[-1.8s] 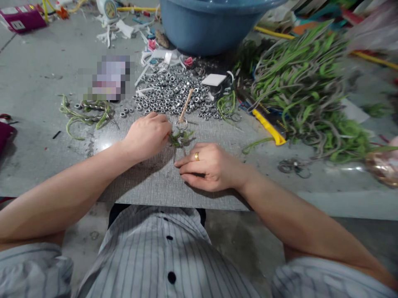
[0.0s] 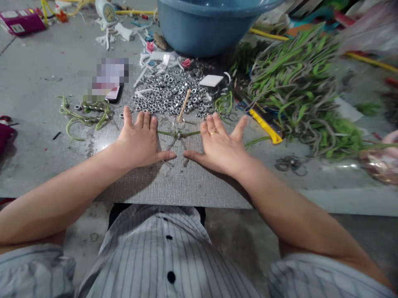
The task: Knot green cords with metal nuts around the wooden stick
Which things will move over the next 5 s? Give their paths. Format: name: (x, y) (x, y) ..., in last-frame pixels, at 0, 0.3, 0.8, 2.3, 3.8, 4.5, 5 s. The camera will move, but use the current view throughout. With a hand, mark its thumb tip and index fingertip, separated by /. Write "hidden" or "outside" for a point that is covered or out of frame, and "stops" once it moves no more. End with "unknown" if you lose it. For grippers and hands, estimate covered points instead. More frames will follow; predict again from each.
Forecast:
left hand: (175, 152)/(162, 118) (174, 149)/(159, 118) (168, 133)/(168, 136) (173, 143)/(166, 138) (174, 140)/(171, 138) (175, 142)/(170, 137) (167, 139)/(166, 139)
right hand: (182, 150)/(197, 121) (187, 143)/(198, 119) (185, 136)/(180, 137) (183, 145)/(186, 142) (185, 139)/(182, 137) (185, 139)/(185, 138) (188, 138)/(189, 138)

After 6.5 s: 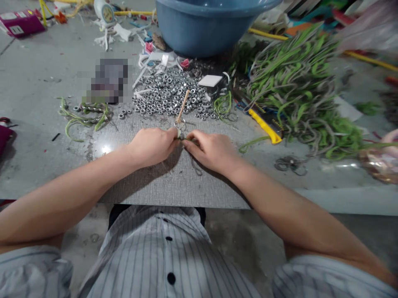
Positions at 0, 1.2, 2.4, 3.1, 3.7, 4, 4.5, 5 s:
left hand: (175, 141)/(169, 140) (163, 132)/(164, 133) (176, 174)/(187, 124) (172, 144)/(175, 144) (169, 146)/(172, 150) (169, 146)/(173, 148) (159, 134)/(163, 131) (145, 136)/(142, 134)
right hand: (184, 143)/(187, 142) (196, 128)/(195, 130) (196, 126)/(189, 123) (193, 131)/(186, 124) (178, 151)/(173, 138) (177, 149)/(173, 136) (199, 128)/(193, 125) (210, 133)/(205, 129)

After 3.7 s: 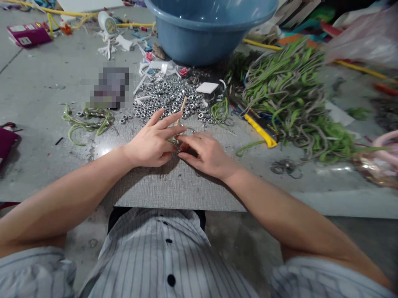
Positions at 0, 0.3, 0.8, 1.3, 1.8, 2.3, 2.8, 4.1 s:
left hand: (169, 150)/(171, 154) (168, 150)/(172, 152) (159, 138)/(163, 136) (146, 141)/(143, 138) (170, 143)/(168, 147) (170, 141)/(168, 146) (185, 152)/(175, 151) (185, 143)/(172, 151)
right hand: (177, 155)/(173, 142) (176, 153)/(172, 140) (197, 133)/(192, 130) (208, 137)/(203, 134) (195, 141)/(196, 138) (200, 146)/(205, 145) (183, 141)/(192, 146) (187, 146)/(179, 149)

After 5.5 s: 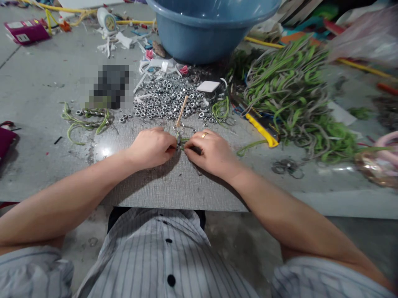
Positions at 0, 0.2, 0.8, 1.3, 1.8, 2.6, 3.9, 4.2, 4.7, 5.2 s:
green and grey knotted cord with metal nuts: (180, 142) (180, 142) (180, 143) (178, 143) (176, 145) (169, 144) (182, 138) (185, 144) (184, 145) (181, 144)
left hand: (166, 149)/(170, 150) (168, 150)/(171, 150) (171, 149)/(171, 152) (168, 150)/(170, 153) (150, 149)/(150, 152) (142, 138)/(140, 143) (179, 143)/(189, 134) (178, 142)/(183, 144) (177, 144)/(179, 147) (172, 145)/(174, 150)
right hand: (186, 149)/(185, 152) (183, 149)/(182, 153) (181, 150)/(178, 151) (180, 151)/(178, 150) (181, 150)/(179, 149) (172, 175)/(164, 159) (187, 140)/(185, 147) (186, 141)/(185, 150) (185, 146)/(186, 152) (181, 150)/(181, 150)

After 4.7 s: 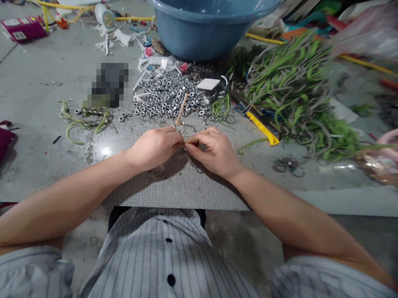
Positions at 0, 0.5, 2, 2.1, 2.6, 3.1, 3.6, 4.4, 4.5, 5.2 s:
left hand: (177, 142)/(178, 146) (172, 144)/(174, 149) (172, 146)/(175, 149) (173, 147)/(176, 147) (175, 148)/(177, 147) (166, 149)/(164, 147) (156, 147)/(155, 150) (178, 149)/(176, 146) (177, 148)/(176, 147) (174, 150)/(177, 148)
right hand: (185, 145)/(186, 151) (181, 149)/(181, 148) (182, 148)/(184, 152) (183, 148)/(185, 153) (186, 147)/(187, 151) (190, 147)/(191, 150) (192, 146)/(192, 151) (193, 145)/(193, 149) (194, 144)/(194, 148) (196, 147)/(190, 146)

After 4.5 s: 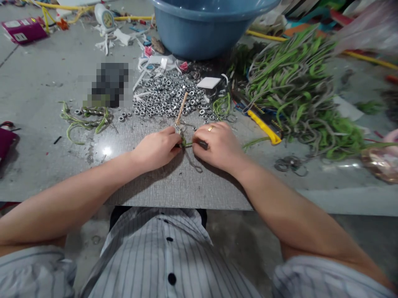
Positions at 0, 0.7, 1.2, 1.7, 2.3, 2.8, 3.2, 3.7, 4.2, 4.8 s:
left hand: (177, 147)/(176, 146) (174, 150)/(177, 148) (174, 149)/(175, 149) (175, 150)/(177, 152) (174, 148)/(178, 149) (176, 145)/(177, 146) (175, 145)/(177, 146) (176, 144)/(177, 147) (176, 146)/(178, 145) (184, 151)/(179, 144)
right hand: (194, 144)/(194, 148) (196, 147)/(190, 146) (184, 163)/(185, 165) (183, 143)/(181, 146) (183, 148)/(182, 149) (180, 150)/(180, 148) (183, 146)/(182, 146) (182, 145)/(182, 147) (179, 163)/(178, 134) (187, 139)/(181, 138)

